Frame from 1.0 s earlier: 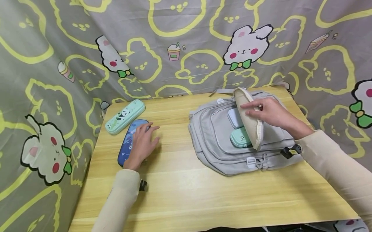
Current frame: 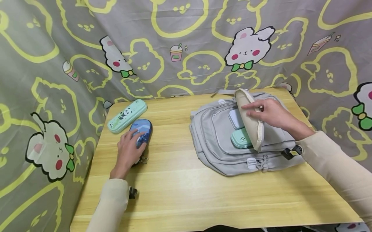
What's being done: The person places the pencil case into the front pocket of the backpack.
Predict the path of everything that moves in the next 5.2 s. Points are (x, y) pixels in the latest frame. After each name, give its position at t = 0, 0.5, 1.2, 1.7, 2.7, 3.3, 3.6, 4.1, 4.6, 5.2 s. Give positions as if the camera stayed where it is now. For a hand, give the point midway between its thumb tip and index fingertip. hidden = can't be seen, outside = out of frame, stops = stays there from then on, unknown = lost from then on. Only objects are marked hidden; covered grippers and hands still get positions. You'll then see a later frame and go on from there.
dark blue pencil case: (138, 137) (138, 139) (138, 139) (138, 139) (138, 136) (152, 131) (160, 130) (183, 128) (197, 131) (209, 133)
left hand: (144, 139) (140, 144) (138, 148) (137, 150) (134, 146) (144, 141) (153, 140) (175, 136) (188, 138) (200, 138)

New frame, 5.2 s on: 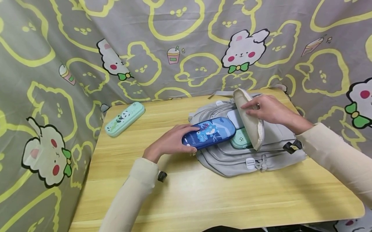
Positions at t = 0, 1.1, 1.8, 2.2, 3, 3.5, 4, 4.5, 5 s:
dark blue pencil case: (209, 133) (226, 135) (233, 135) (230, 135) (229, 135) (229, 135) (231, 134) (234, 132) (236, 130)
left hand: (199, 139) (217, 139) (226, 138) (222, 139) (211, 137) (209, 138) (213, 136) (220, 133) (228, 131)

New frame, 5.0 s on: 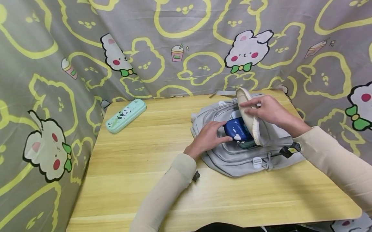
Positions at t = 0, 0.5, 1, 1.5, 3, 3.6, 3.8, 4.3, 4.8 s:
left hand: (231, 130) (234, 130) (237, 128) (236, 129) (187, 124) (161, 123) (153, 123) (136, 122) (122, 123)

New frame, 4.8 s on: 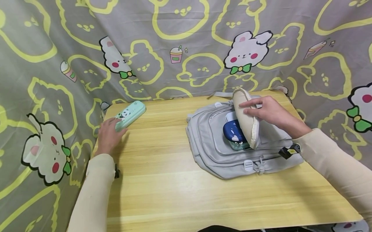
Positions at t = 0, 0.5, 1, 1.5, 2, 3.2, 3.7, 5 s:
mint green panda pencil case: (126, 117) (127, 117) (127, 117) (127, 117) (129, 118) (153, 116) (164, 116) (197, 117)
left hand: (122, 124) (115, 124) (113, 125) (113, 126) (115, 127) (138, 123) (149, 122) (181, 120)

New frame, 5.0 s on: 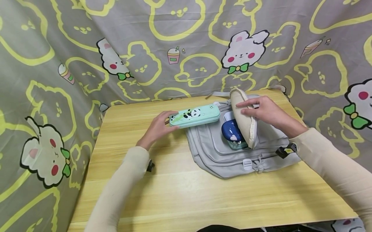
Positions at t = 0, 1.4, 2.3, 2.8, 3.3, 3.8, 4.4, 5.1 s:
mint green panda pencil case: (195, 117) (213, 115) (219, 114) stops
left hand: (179, 120) (200, 117) (212, 115) (219, 115) (224, 113) (220, 114) (213, 116) (217, 114)
right hand: (239, 109) (237, 108) (235, 107) (233, 107) (232, 108) (234, 108) (233, 108) (228, 109)

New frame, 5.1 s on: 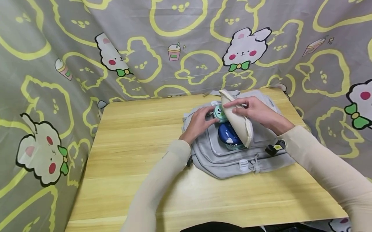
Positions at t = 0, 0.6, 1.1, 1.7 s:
left hand: (218, 113) (204, 110) (187, 105) (177, 98)
right hand: (230, 108) (222, 97) (211, 113) (209, 118)

